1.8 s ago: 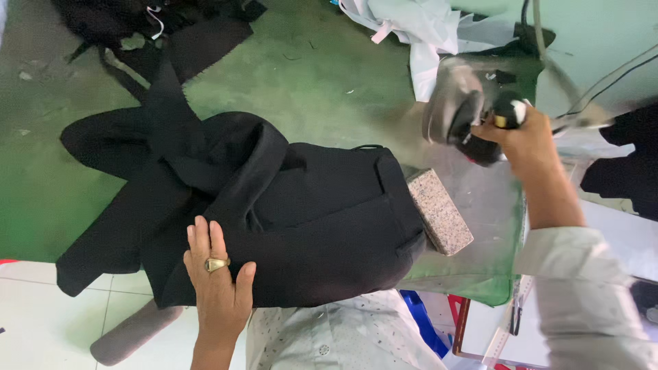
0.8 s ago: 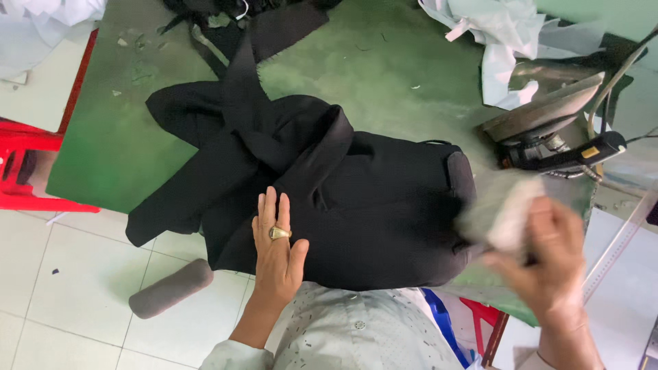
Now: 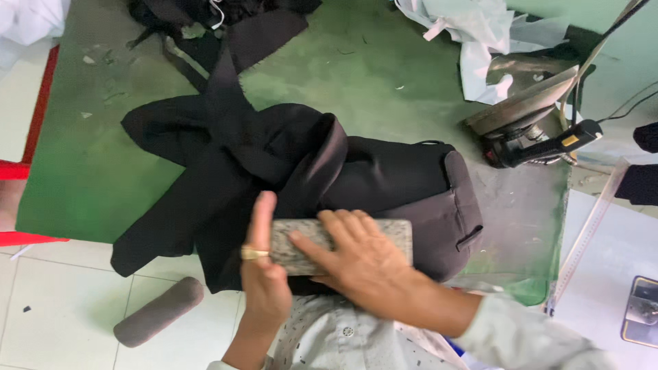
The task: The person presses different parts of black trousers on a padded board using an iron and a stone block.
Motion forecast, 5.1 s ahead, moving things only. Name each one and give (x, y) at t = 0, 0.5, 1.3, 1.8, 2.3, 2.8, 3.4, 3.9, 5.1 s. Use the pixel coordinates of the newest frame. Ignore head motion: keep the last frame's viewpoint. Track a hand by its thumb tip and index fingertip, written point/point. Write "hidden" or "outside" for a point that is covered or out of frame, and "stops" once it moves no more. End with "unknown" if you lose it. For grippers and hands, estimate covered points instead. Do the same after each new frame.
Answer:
speckled stone block: (341, 247) (444, 210) (513, 216) stops
black trousers: (308, 187) (308, 187) (319, 200) (307, 204) (324, 221) (326, 217) (328, 212) (325, 220) (335, 228)
left hand: (267, 271)/(264, 199) (342, 246)/(311, 202) (287, 144)/(282, 155) (270, 321)/(260, 309) (203, 266)/(227, 270) (308, 159)/(292, 171) (285, 157)/(274, 169) (328, 322)/(324, 321) (339, 201)/(340, 178)
right hand: (311, 275)/(293, 234) (432, 246)/(409, 215) (504, 175)/(513, 149) (445, 208)/(446, 173) (482, 185)/(488, 187) (473, 188)/(476, 165) (471, 167)/(465, 154) (317, 320)/(311, 296) (418, 221)/(445, 175)

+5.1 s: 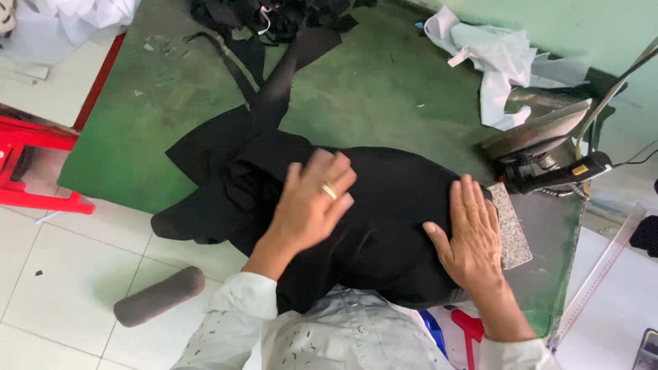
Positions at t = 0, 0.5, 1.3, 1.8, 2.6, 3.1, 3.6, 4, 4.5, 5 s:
steam iron with black handle: (543, 149) (543, 149) (543, 149) (543, 149) (543, 149) (542, 149) (550, 134) (422, 159) (350, 155) (368, 156)
black trousers: (344, 221) (340, 210) (334, 204) (337, 208) (343, 205) (336, 219) stops
left hand: (352, 195)/(355, 174) (370, 295)/(353, 284) (328, 130)/(303, 148) (319, 147)/(317, 140) (293, 168)/(296, 172) (327, 185)/(328, 160) (323, 193)/(325, 173) (312, 209)/(307, 180) (260, 225)/(284, 197) (235, 195)/(265, 166)
right hand: (424, 225)/(454, 184) (426, 203)/(458, 167) (438, 201)/(460, 163) (442, 195)/(466, 160) (477, 192)/(496, 161) (544, 178)/(560, 167) (551, 114)/(579, 125) (407, 182)/(439, 163) (323, 218)/(336, 176) (336, 218)/(348, 178)

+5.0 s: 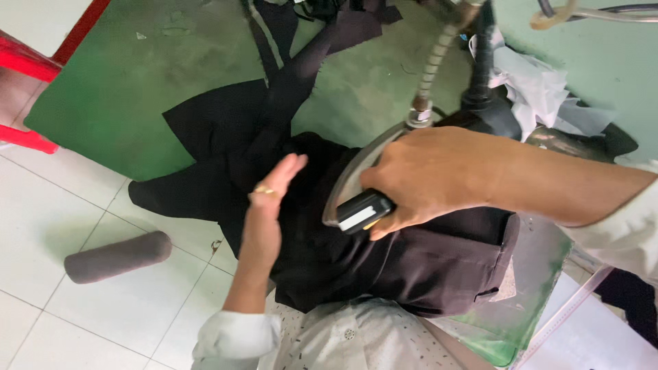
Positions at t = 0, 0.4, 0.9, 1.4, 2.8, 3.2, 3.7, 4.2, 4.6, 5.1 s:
steam iron with black handle: (411, 175) (465, 177) (372, 174) (490, 189) (567, 237) (585, 207) (565, 200) stops
speckled stone block: (507, 282) (507, 282) (507, 282) (507, 282) (507, 282) (507, 282) (507, 282) (566, 258) (456, 211) (397, 194)
left hand: (262, 189)/(294, 158) (315, 181)/(342, 156) (215, 154)/(267, 131) (287, 160)/(316, 146) (348, 174)/(344, 157) (350, 167)/(344, 153) (337, 167)/(338, 157) (361, 202)/(358, 162) (336, 202)/(349, 160) (266, 211)/(280, 170)
right hand: (371, 238)/(390, 196) (428, 234)/(454, 190) (345, 247)/(356, 202) (445, 239)/(475, 200) (540, 230)/(574, 230) (588, 208)/(596, 203) (527, 239)/(545, 237) (526, 274)/(591, 253) (396, 232)/(393, 186) (346, 223)/(328, 176)

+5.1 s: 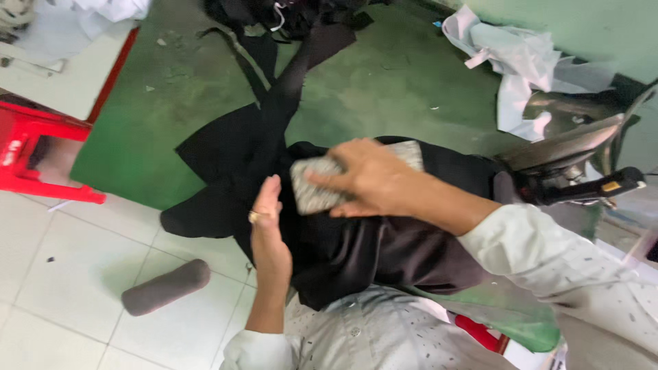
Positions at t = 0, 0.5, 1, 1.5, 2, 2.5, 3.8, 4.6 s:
speckled stone block: (355, 177) (487, 213) (600, 249) (576, 263) outside stops
black trousers: (334, 231) (342, 215) (341, 214) (302, 144) (280, 131) (266, 141) outside (399, 130)
gray padded pressing board: hidden hidden hidden (394, 212) (397, 212) (401, 211) (432, 255) (432, 255)
left hand: (257, 215)/(270, 179) (337, 274)/(309, 285) (297, 291)/(285, 280) outside/(220, 7) (313, 198)/(315, 157) (274, 43)/(266, 35) (130, 8)/outside (374, 192)/(372, 170)
right hand: (330, 215)/(305, 175) (430, 245)/(415, 204) (526, 233)/(546, 203) (486, 249)/(512, 223) (504, 219)/(524, 198) (441, 184)/(500, 139) outside/(652, 89) (480, 181)/(476, 170)

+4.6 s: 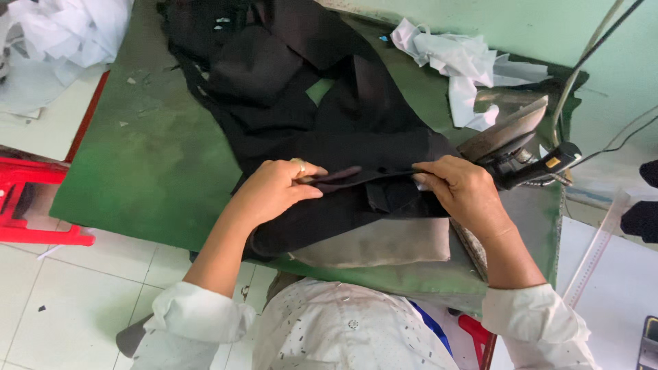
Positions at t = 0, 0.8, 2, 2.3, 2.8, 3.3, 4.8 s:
black trousers: (334, 134) (317, 125) (327, 111) (330, 14) (359, 97) (365, 131) (350, 106)
left hand: (321, 193)/(321, 173) (314, 182)/(319, 174) (237, 90)/(235, 93) outside (253, 177)/(257, 195) (268, 221)/(247, 207) (289, 155)/(279, 162)
right hand: (419, 172)/(415, 162) (327, 177)/(326, 171) (381, 201)/(370, 177) (601, 18)/outside (469, 181)/(464, 153) (455, 252)/(446, 206) (418, 174)/(421, 147)

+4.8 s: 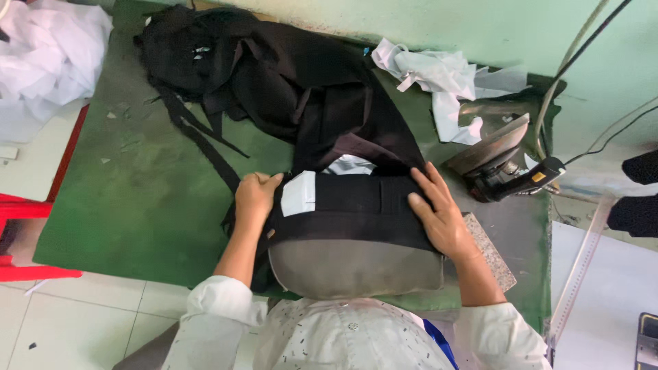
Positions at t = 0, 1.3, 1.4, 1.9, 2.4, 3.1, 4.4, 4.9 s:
steam iron with black handle: (502, 160) (502, 160) (502, 160) (502, 160) (502, 160) (517, 176) (402, 230) (383, 240)
black trousers: (339, 128) (348, 139) (345, 137) (347, 128) (357, 134) (357, 134) (331, 132) (336, 133)
left hand: (280, 180)/(271, 188) (314, 178)/(293, 176) (314, 179)/(301, 176) (272, 170)/(264, 170) (353, 232)/(343, 188) (372, 264)/(360, 236) (266, 234)/(270, 241) (267, 231)/(266, 252)
right hand: (412, 198)/(413, 170) (306, 256)/(297, 213) (305, 262)/(295, 213) (328, 242)/(325, 204) (403, 213)/(420, 179) (512, 161)/(532, 166) (385, 243)/(419, 210) (365, 259)/(404, 221)

